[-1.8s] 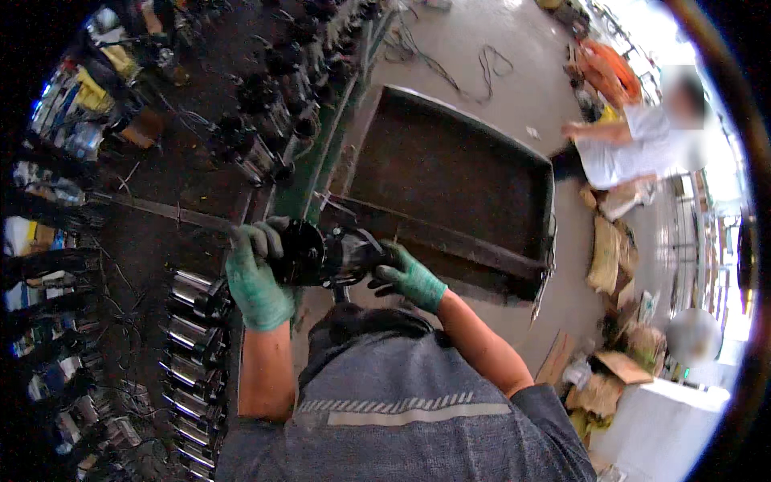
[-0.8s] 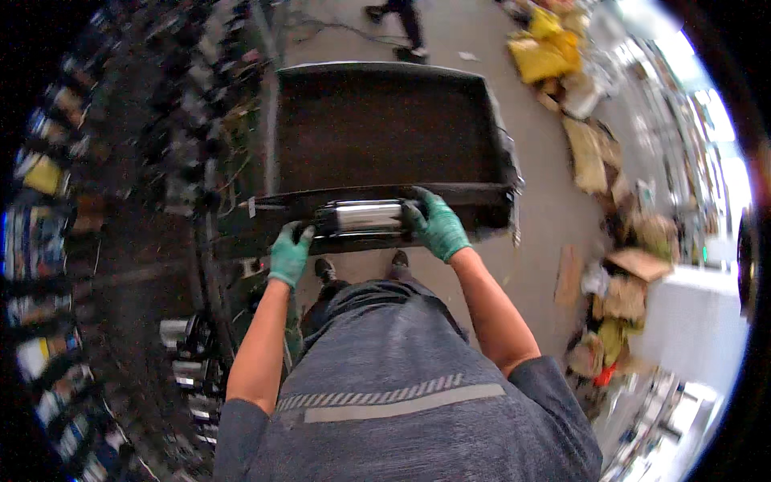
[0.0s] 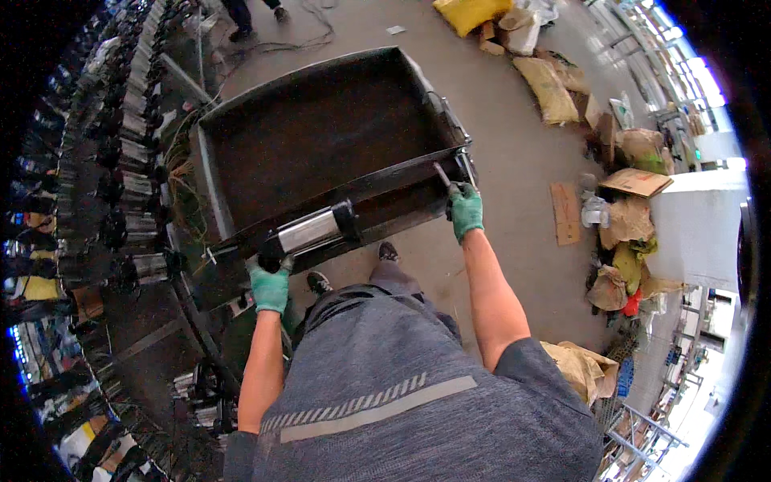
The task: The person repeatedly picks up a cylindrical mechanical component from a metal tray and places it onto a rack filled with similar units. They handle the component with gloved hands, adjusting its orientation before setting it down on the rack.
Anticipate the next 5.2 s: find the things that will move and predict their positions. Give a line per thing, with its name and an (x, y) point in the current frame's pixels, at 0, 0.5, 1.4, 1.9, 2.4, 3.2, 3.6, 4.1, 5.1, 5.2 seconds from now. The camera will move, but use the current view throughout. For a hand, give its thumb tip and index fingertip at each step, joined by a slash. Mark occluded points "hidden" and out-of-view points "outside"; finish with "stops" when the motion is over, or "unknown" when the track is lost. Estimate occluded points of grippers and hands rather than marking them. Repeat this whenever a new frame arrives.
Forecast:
thin metal valve tube: (443, 177) (370, 217) (374, 214) stops
right hand: (450, 186)/(449, 186) (381, 214)/(376, 209) (384, 202)/(384, 215) (384, 190)/(374, 199) (378, 202)/(381, 208) (398, 215)/(378, 203) (384, 202)/(377, 201) (395, 221)/(380, 207) (477, 323)/(475, 325) (478, 325)/(476, 326)

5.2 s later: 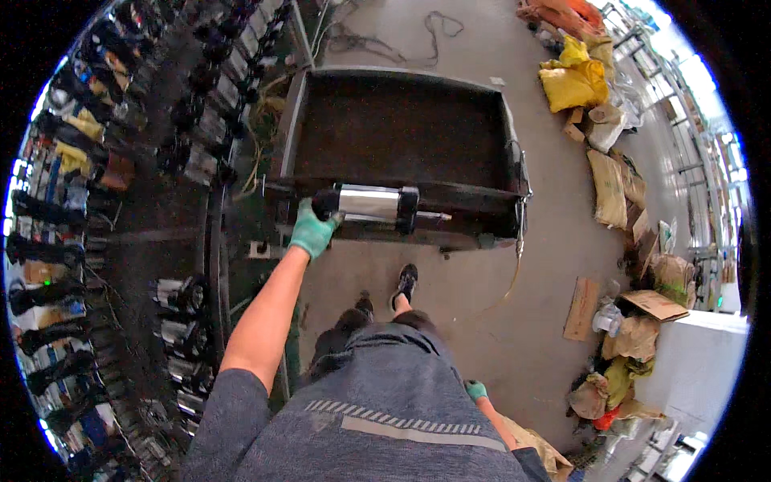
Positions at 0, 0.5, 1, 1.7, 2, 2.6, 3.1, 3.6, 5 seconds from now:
steel cylindrical pump with black ends and cable: (369, 204) (363, 206) (355, 211) (357, 212) (357, 212) (356, 211) (369, 211) stops
metal valve tube with T-handle: (275, 186) (275, 186) (275, 186) (275, 186) (275, 186) (275, 186) (275, 186) (278, 191) (303, 209)
metal air chuck with yellow hose: (522, 228) (522, 228) (530, 209) (462, 250) (456, 252) (483, 254) (525, 230) (518, 225) (518, 225)
left hand: (338, 215)/(317, 198) (337, 216)/(315, 199) (330, 221)/(307, 203) (330, 220)/(307, 207) (331, 221)/(307, 208) (330, 221)/(310, 209) (337, 221)/(310, 206) (259, 186)/(256, 186) (293, 213)/(294, 216)
right hand: (466, 372)/(464, 373) (520, 276)/(526, 274) (515, 208)/(519, 206) (457, 215)/(449, 218) (451, 215)/(442, 219) (471, 221)/(471, 219) (522, 203)/(524, 203) (409, 178)/(414, 176) (403, 183)/(409, 184)

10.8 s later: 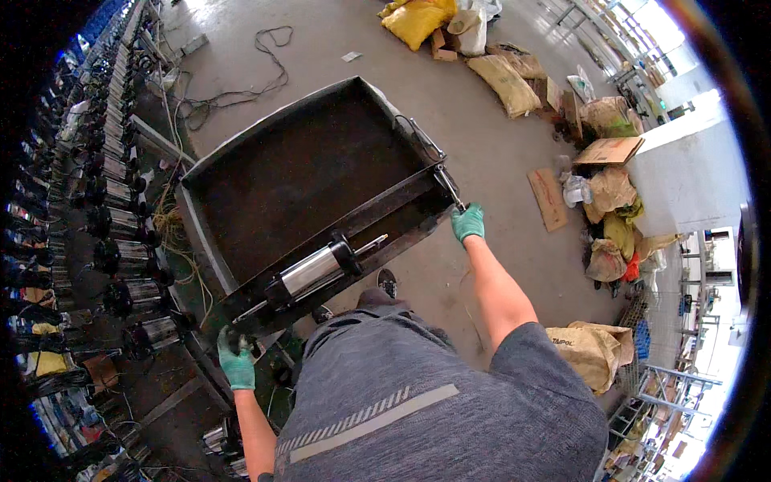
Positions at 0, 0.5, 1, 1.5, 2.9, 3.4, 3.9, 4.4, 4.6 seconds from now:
steel cylindrical pump with black ends and cable: (311, 272) (311, 272) (307, 278) (320, 275) (307, 275) (307, 275) (307, 275) (305, 278) (300, 250)
thin metal valve tube: (371, 245) (371, 245) (371, 245) (371, 245) (371, 245) (371, 245) (371, 245) (392, 232) (404, 225)
metal valve tube with T-handle: (251, 312) (251, 312) (251, 312) (251, 312) (251, 312) (251, 312) (251, 312) (247, 314) (244, 290)
metal air chuck with yellow hose: (451, 190) (328, 220) (252, 361) (247, 351) (274, 291) (471, 194) (451, 185) (459, 179) (459, 179)
left hand: (243, 338)/(225, 327) (256, 300)/(235, 280) (215, 329)/(222, 329) (232, 313)/(239, 318) (210, 258)/(221, 255) (259, 275)/(258, 265) (235, 360)/(225, 356) (238, 356)/(233, 348) (219, 371)/(214, 368)
right hand: (452, 204)/(462, 203) (344, 266)/(340, 252) (312, 270)/(303, 256) (321, 253)/(320, 245) (311, 292)/(302, 271) (481, 215)/(483, 210) (444, 209)/(448, 199) (342, 251)/(339, 247) (360, 203)/(352, 202)

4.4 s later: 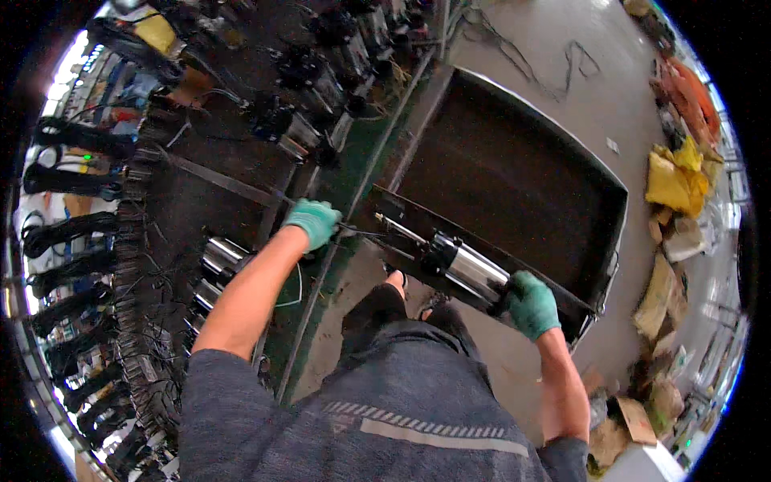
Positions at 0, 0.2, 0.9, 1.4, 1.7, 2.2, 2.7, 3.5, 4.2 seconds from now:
steel cylindrical pump with black ends and cable: (475, 274) (522, 275) (527, 220) (506, 205) stops
thin metal valve tube: (556, 335) (570, 346) hidden hidden hidden (538, 237) stops
metal valve tube with T-handle: (400, 229) (439, 224) hidden hidden hidden (464, 181) stops
left hand: (333, 230)/(335, 218) (316, 231)/(312, 220) (423, 194)/(420, 188) (420, 183)/(413, 183) (417, 184)/(410, 181) (414, 182)/(405, 178) stops
right hand: (512, 291)/(513, 286) (566, 293)/(564, 284) (550, 229)/(555, 221) (531, 212)/(536, 202) (545, 218)/(550, 211) (578, 270)/(579, 275) (575, 267)/(574, 275) unknown

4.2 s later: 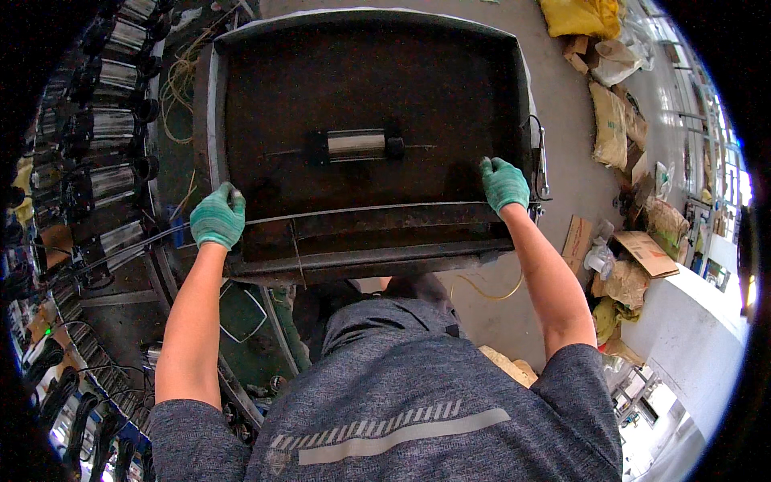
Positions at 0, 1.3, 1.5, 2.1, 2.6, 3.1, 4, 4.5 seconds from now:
left hand: (236, 191)/(230, 191) (236, 191)/(230, 190) (235, 191)/(229, 190) (235, 192)/(228, 190) (235, 191)/(228, 189) (236, 192)/(228, 190) (235, 192)/(228, 180) (376, 150)/(369, 141)

